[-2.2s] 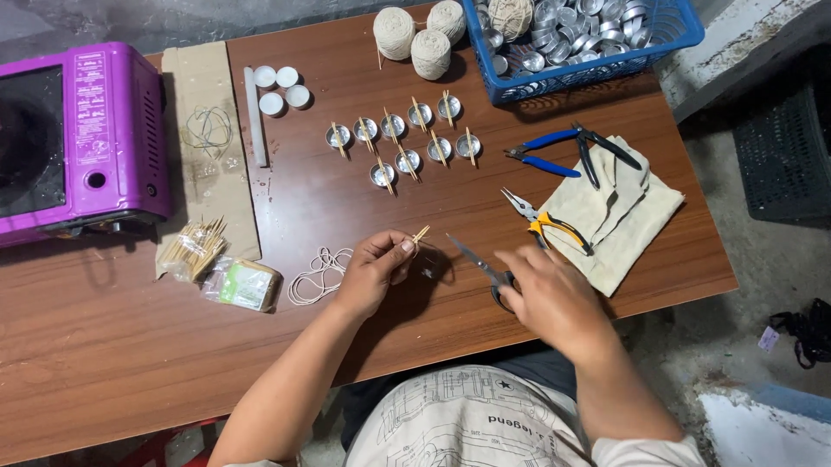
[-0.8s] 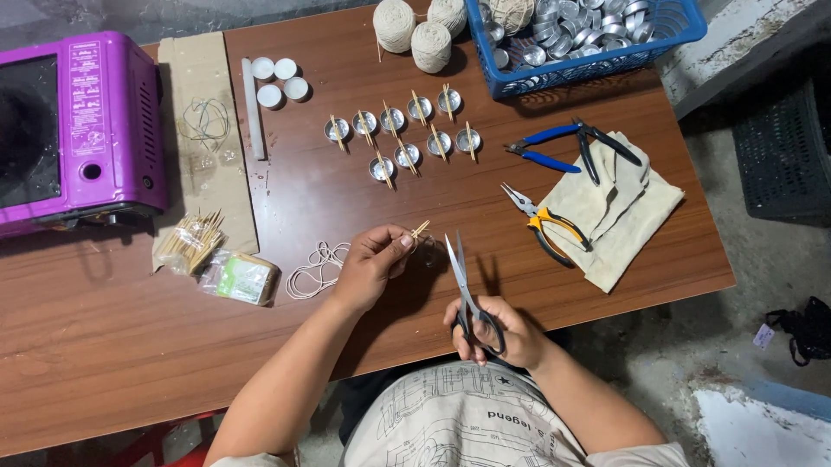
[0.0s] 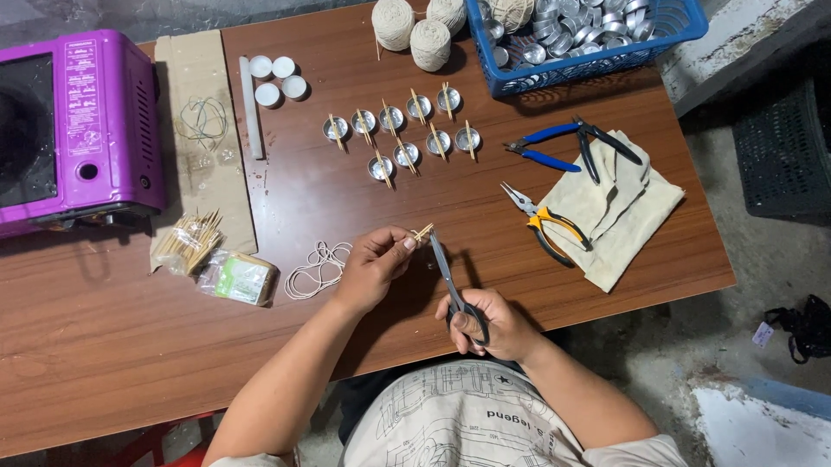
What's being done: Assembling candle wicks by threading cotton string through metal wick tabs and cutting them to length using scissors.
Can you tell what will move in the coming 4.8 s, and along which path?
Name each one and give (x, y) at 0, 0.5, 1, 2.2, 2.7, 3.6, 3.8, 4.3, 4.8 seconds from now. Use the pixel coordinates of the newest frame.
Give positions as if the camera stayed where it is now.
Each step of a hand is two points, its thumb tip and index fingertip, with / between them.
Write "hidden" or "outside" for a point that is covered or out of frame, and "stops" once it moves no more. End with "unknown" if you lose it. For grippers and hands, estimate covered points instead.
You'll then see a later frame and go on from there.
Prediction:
black-handled scissors: (456, 297) (458, 294) (492, 260) (501, 261) stops
yellow-handled needle-nose pliers: (539, 217) (539, 217) (539, 217) (536, 216) (499, 257) (453, 281) (455, 280) (459, 281) (467, 282)
right hand: (450, 312)/(442, 314) (448, 308)/(443, 311) (502, 287)/(511, 275) (537, 250)/(546, 203) (513, 266)/(499, 256) (465, 285)/(457, 305) (468, 286)/(458, 301) (465, 287)/(455, 304) (474, 282)/(465, 303)

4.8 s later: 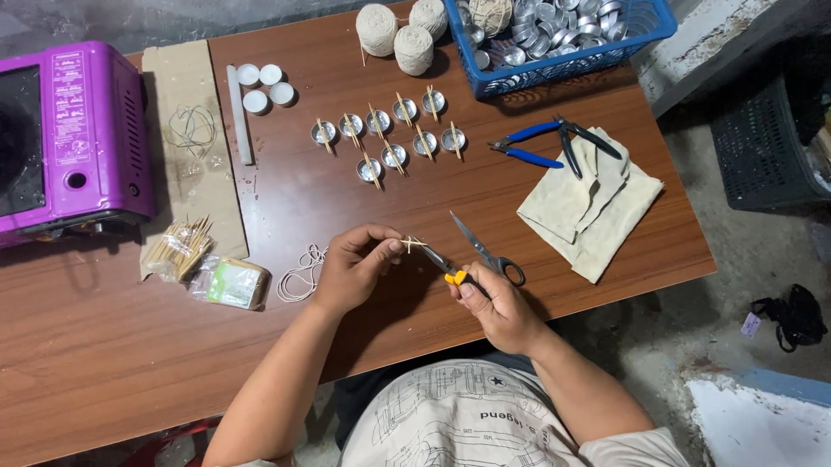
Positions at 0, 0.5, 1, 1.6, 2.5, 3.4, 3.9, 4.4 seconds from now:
black-handled scissors: (488, 257) (488, 257) (488, 257) (488, 257) (488, 257) (485, 254) (455, 273) (445, 280)
yellow-handled needle-nose pliers: (456, 276) (448, 276) (447, 270) (452, 264) (525, 222) stops
toothpick pair with cotton wick: (410, 243) (402, 243) (409, 242) (415, 244) (411, 241) (402, 233) (392, 228) (391, 227)
left hand: (399, 243)/(403, 240) (391, 236)/(388, 225) (407, 258)/(414, 257) (418, 251)/(407, 242) (413, 255)/(390, 248) (403, 242)/(384, 230) (388, 241)/(378, 227) (387, 236)/(370, 226)
right hand: (463, 277)/(455, 298) (455, 282)/(452, 296) (452, 280)/(451, 286) (452, 275)/(457, 280) (515, 239)/(533, 235) (494, 285)/(489, 255) (456, 302)/(449, 266) (452, 305)/(426, 282)

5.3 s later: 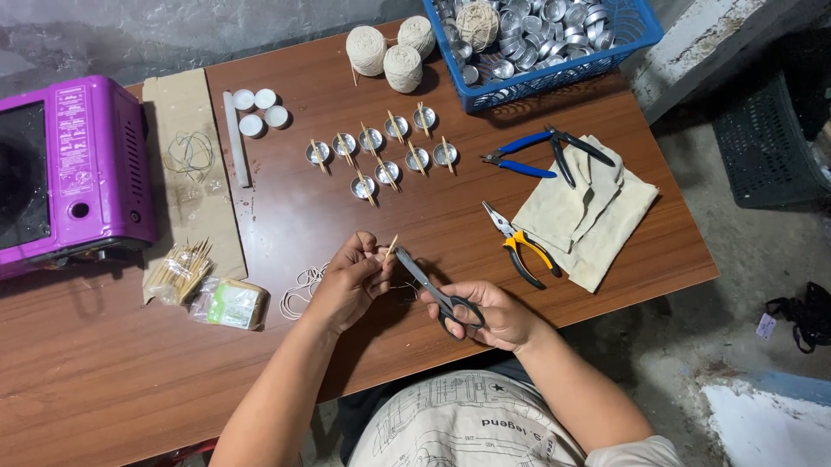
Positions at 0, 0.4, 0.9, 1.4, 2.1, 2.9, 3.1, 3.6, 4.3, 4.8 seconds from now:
black-handled scissors: (438, 293) (436, 293) (465, 268) (448, 268) stops
yellow-handled needle-nose pliers: (514, 239) (514, 239) (514, 239) (514, 239) (496, 263) (465, 272) (466, 270) (463, 284) (474, 258) (469, 259)
toothpick pair with cotton wick: (390, 249) (389, 248) (387, 247) (411, 257) (413, 257) (409, 245) (406, 244) (405, 246) (426, 263) (427, 266)
left hand: (385, 258)/(370, 244) (384, 256)/(368, 244) (383, 253)/(368, 249) (395, 265)/(394, 268) (396, 267)/(398, 276) (389, 263)/(396, 256) (387, 261)/(393, 257) (390, 258)/(393, 255) (406, 270)/(409, 273) (417, 271)/(413, 269)
right hand: (451, 311)/(429, 298) (448, 312)/(428, 298) (474, 295)/(470, 259) (489, 273)/(480, 256) (509, 276)/(498, 252) (465, 294)/(474, 281) (472, 286)/(480, 281) (467, 300)/(457, 281) (440, 273)/(451, 239) (440, 268)/(448, 243)

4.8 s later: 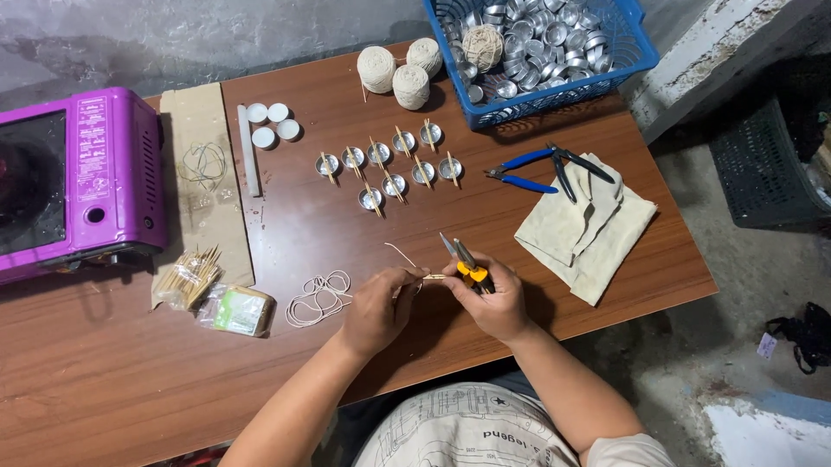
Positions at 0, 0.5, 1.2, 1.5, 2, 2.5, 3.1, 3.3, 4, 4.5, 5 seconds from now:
yellow-handled needle-nose pliers: (473, 270) (477, 263) (454, 284) (441, 295) (443, 298) (439, 299) (442, 294) (444, 293) (448, 294) (448, 299) (435, 301)
toothpick pair with cotton wick: (431, 276) (433, 280) (403, 256) (402, 255) (400, 253) (401, 255) (403, 256) (405, 256) (409, 258) (405, 265) (391, 266)
left hand: (422, 281)/(418, 279) (424, 288)/(422, 279) (391, 272)/(392, 270) (392, 271)/(390, 269) (391, 269)/(390, 264) (391, 273)/(391, 265) (391, 273)/(391, 266) (393, 273)/(393, 266) (388, 268)/(397, 261) (392, 264)/(392, 257) (384, 256)/(383, 245)
right hand: (444, 278)/(452, 254) (451, 275)/(456, 253) (454, 298)/(433, 290) (446, 305)/(437, 306) (448, 309)/(436, 309) (446, 312)/(430, 312) (446, 307)/(432, 303) (445, 302)/(430, 296) (454, 292)/(438, 306) (452, 297)/(446, 325) (436, 313)/(429, 299)

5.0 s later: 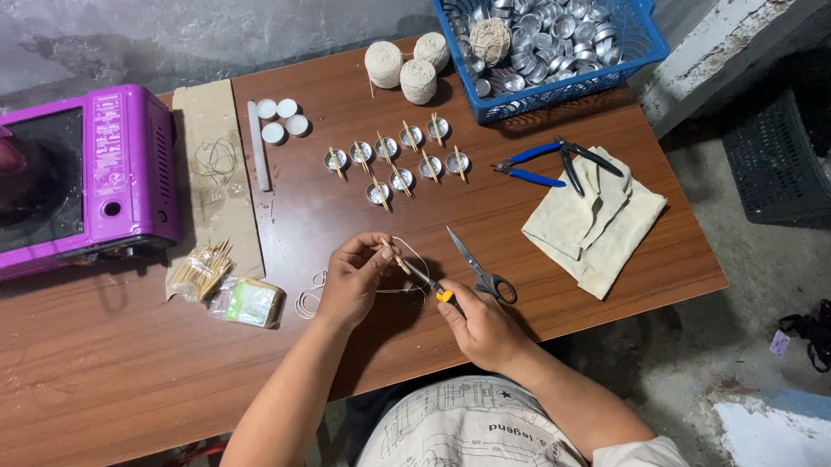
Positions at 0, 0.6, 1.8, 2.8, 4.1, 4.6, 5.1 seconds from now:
yellow-handled needle-nose pliers: (443, 293) (457, 278) (442, 294) (450, 279) (440, 292) (442, 283) (446, 283)
toothpick pair with cotton wick: (399, 258) (426, 254) (403, 263) (419, 254) (399, 260) (411, 258) (417, 258)
left hand: (392, 248)/(391, 237) (434, 287)/(439, 269) (391, 249)/(394, 252) (431, 280)/(435, 272) (393, 254)/(391, 242) (414, 275)/(421, 280) (436, 274)/(419, 257)
right hand: (443, 305)/(437, 291) (451, 286)/(450, 263) (444, 302)/(429, 304) (443, 286)/(445, 265) (442, 296)/(427, 286) (443, 292)/(436, 277) (445, 290)/(438, 272)

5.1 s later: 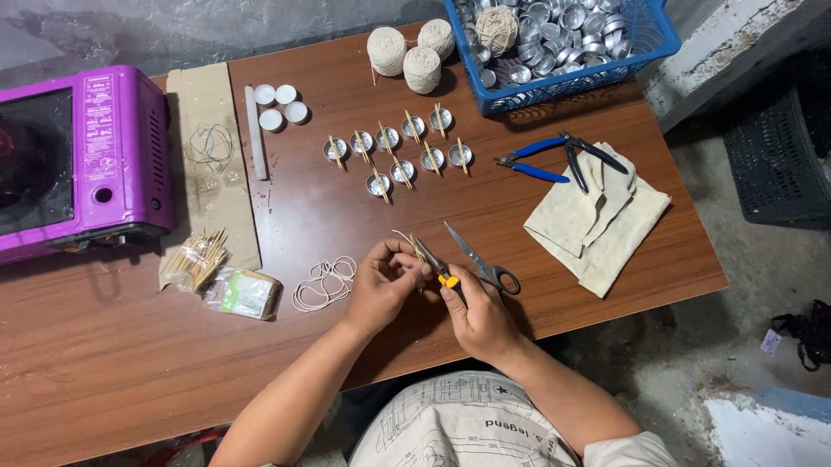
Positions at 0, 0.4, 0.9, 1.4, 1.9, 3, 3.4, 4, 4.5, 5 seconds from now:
yellow-handled needle-nose pliers: (448, 279) (441, 288) (444, 281) (447, 279) (443, 282) (445, 280) (443, 279) (503, 229) (494, 236) (499, 235)
toothpick pair with cotton wick: (418, 253) (402, 252) (413, 251) (419, 248) (415, 250) (416, 253) (414, 253) (407, 250) (417, 260) (434, 268)
left hand: (437, 270)/(420, 252) (394, 244)/(392, 233) (411, 303)/(415, 251) (409, 289)/(406, 240) (410, 331)/(396, 251) (428, 264)/(424, 263) (420, 259)/(416, 256) (417, 255)/(413, 248) (425, 264)/(420, 255) (434, 279)/(433, 271)
right hand: (447, 286)/(439, 267) (444, 297)/(428, 285) (442, 285)/(435, 273) (450, 283)/(437, 268) (441, 289)/(439, 272) (439, 288)/(439, 265) (437, 286)/(433, 259) (502, 242)/(506, 213) (481, 249)/(484, 226) (440, 269)/(434, 268)

